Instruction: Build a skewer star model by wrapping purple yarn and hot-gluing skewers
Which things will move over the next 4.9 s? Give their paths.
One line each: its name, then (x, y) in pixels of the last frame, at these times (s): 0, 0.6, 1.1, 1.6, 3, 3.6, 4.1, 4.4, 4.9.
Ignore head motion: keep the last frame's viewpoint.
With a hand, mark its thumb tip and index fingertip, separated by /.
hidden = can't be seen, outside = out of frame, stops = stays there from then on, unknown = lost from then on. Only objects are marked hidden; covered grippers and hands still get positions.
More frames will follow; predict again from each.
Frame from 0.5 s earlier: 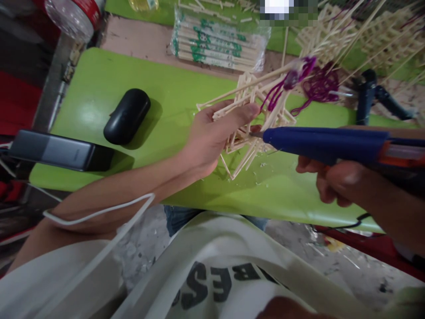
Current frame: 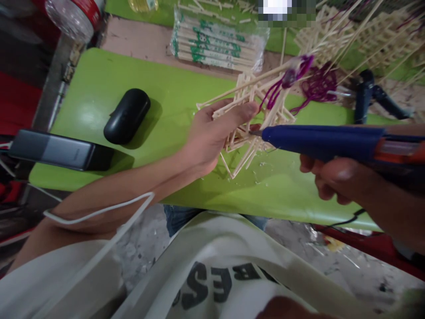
skewer star model with purple yarn: (252, 115) (252, 116) (252, 118) (253, 117) (253, 118) (251, 120) (253, 127) (253, 125) (249, 123)
blue hot glue gun with orange trigger: hidden (340, 168) (337, 169) (343, 172) (343, 176) (384, 131) outside (362, 123) (352, 144)
left hand: (259, 98)/(259, 107) (270, 105)/(256, 109) (262, 105)/(256, 111) (273, 101)/(259, 111) (271, 109)/(259, 111) (260, 107)/(257, 115) (247, 101)/(248, 114) (244, 99)/(246, 110) (246, 96)/(244, 106)

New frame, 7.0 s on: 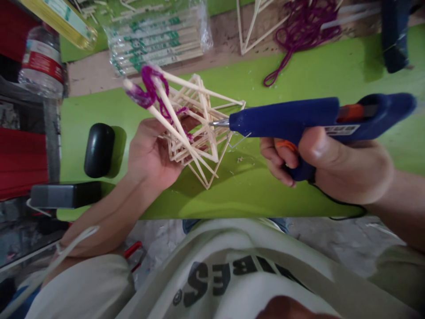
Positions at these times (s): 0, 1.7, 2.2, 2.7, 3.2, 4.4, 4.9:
blue hot glue gun with orange trigger: (312, 122) (278, 73) (254, 86) outside hidden hidden hidden
left hand: (175, 110)/(181, 113) (191, 115)/(194, 111) (190, 114)/(192, 119) (185, 114)/(191, 116) (189, 115)/(197, 119) (184, 110)/(202, 116) (193, 119)/(198, 119)
right hand: (316, 138)/(292, 171) (214, 130)/(248, 112) (213, 124)/(233, 124) (260, 85)/(292, 57) (263, 62)/(261, 58) unknown

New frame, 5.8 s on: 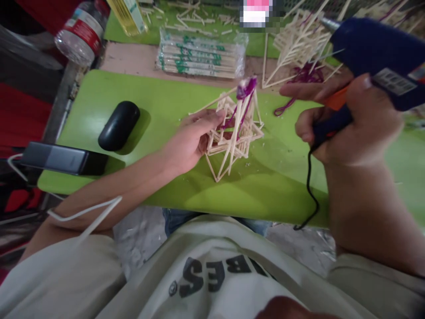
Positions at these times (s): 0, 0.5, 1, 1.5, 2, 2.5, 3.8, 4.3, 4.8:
skewer star model with purple yarn: (232, 128) (227, 130) (228, 125) (229, 124) (226, 121) (225, 122) (222, 119) stops
blue hot glue gun with orange trigger: (375, 66) (349, 41) (361, 114) (319, 129) (309, 135) (295, 133) (293, 133) (292, 133) (289, 134)
left hand: (227, 113)/(230, 119) (229, 114)/(225, 118) (225, 115)/(223, 119) (233, 116)/(229, 118) (237, 121)/(232, 112) (238, 122)/(233, 114) (232, 122)/(232, 115) stops
right hand: (390, 53)/(323, 102) (353, 42)/(310, 86) (326, 145)/(327, 137) (289, 159)/(292, 147) (276, 171)/(284, 148) (264, 165)/(274, 136) (263, 162)/(281, 154) (273, 153)/(277, 152) (264, 164)/(277, 150)

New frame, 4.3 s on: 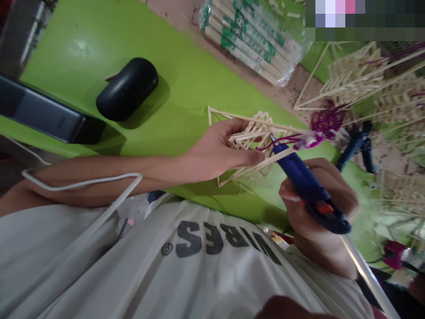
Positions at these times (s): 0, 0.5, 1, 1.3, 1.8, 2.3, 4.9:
skewer star model with purple yarn: (256, 142) (255, 141) (255, 140) (255, 141) (256, 143) (258, 150) (256, 156)
blue hot glue gun with orange trigger: (307, 183) (306, 183) (307, 183) (306, 183) (347, 182) (411, 179) (323, 186)
left hand: (267, 155)/(266, 140) (267, 155)/(264, 139) (267, 155)/(263, 139) (266, 154)/(257, 138) (267, 158)/(256, 142) (268, 158)/(259, 139) (272, 142)/(255, 137)
right hand: (282, 189)/(287, 192) (271, 195)/(287, 189) (276, 190)/(287, 193) (268, 196)/(287, 191) unknown

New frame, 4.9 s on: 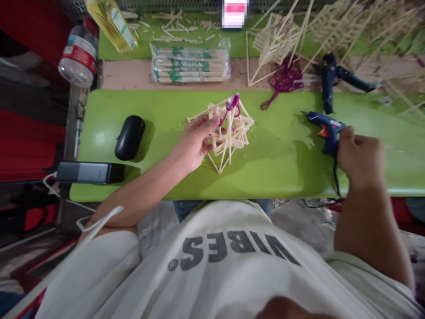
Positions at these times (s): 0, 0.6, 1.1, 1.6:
right hand: (336, 129)/(351, 149) (238, 114)/(248, 99) (246, 100)/(260, 105) (228, 122)/(245, 115)

